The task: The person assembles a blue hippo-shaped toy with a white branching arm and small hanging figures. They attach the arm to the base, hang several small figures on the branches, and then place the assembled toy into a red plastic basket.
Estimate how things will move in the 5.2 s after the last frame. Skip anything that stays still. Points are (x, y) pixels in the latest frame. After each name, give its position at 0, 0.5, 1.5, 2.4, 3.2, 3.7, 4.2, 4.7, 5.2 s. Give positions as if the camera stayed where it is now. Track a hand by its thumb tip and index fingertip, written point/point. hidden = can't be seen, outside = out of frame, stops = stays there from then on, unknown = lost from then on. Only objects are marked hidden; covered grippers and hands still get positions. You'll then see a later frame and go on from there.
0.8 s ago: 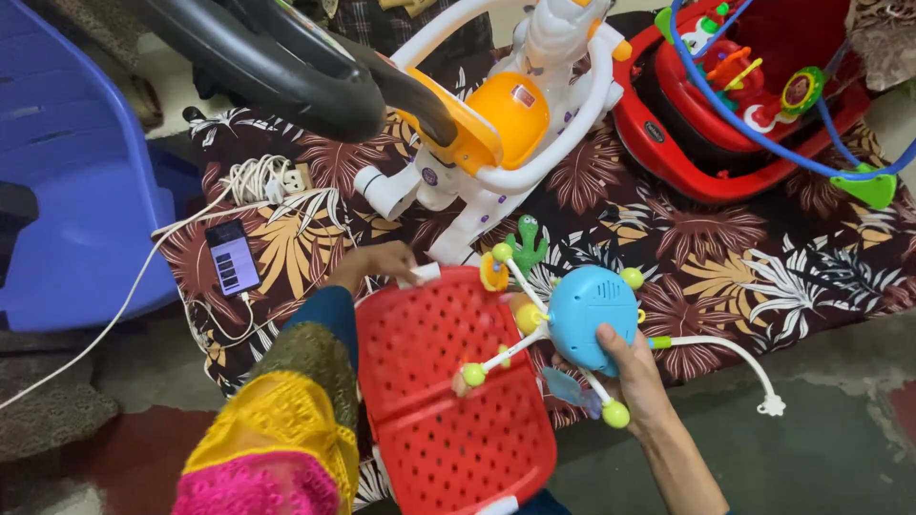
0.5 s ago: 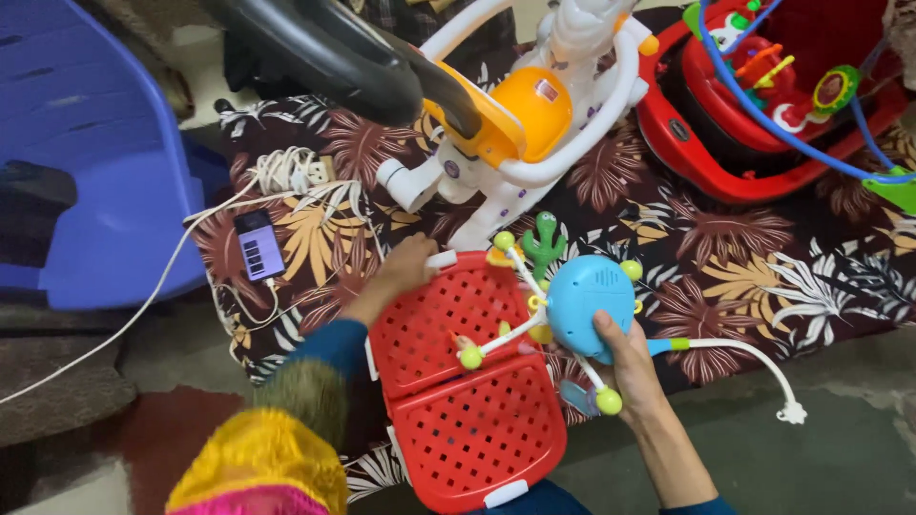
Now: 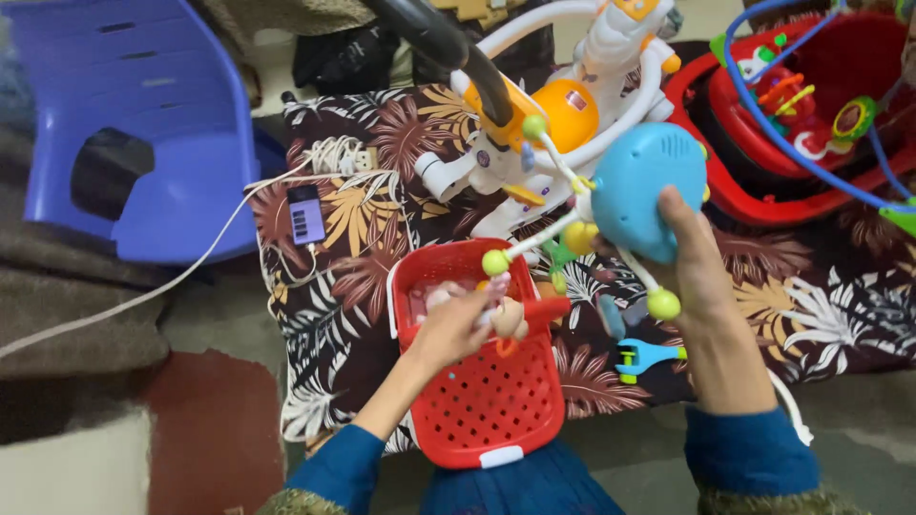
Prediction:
blue toy mobile with white branching arms: (647, 190) (580, 221) (486, 269) (500, 323) (469, 256) (463, 254) (471, 285) (455, 284) (453, 306)
left hand: (487, 323)/(492, 303) (508, 434)/(518, 406) (442, 309)/(426, 287) (438, 282)/(450, 269) (421, 274)/(425, 273) (450, 305)/(431, 285) (447, 318)/(434, 293) (445, 316)/(426, 292) (440, 315)/(423, 282)
right hand: (671, 194)/(626, 185) (605, 229)/(561, 216) (487, 283)/(487, 274) (505, 335)/(502, 331) (470, 257)/(467, 266) (463, 257)/(465, 261) (470, 290)/(474, 299) (452, 286)/(457, 288) (451, 307)/(459, 315)

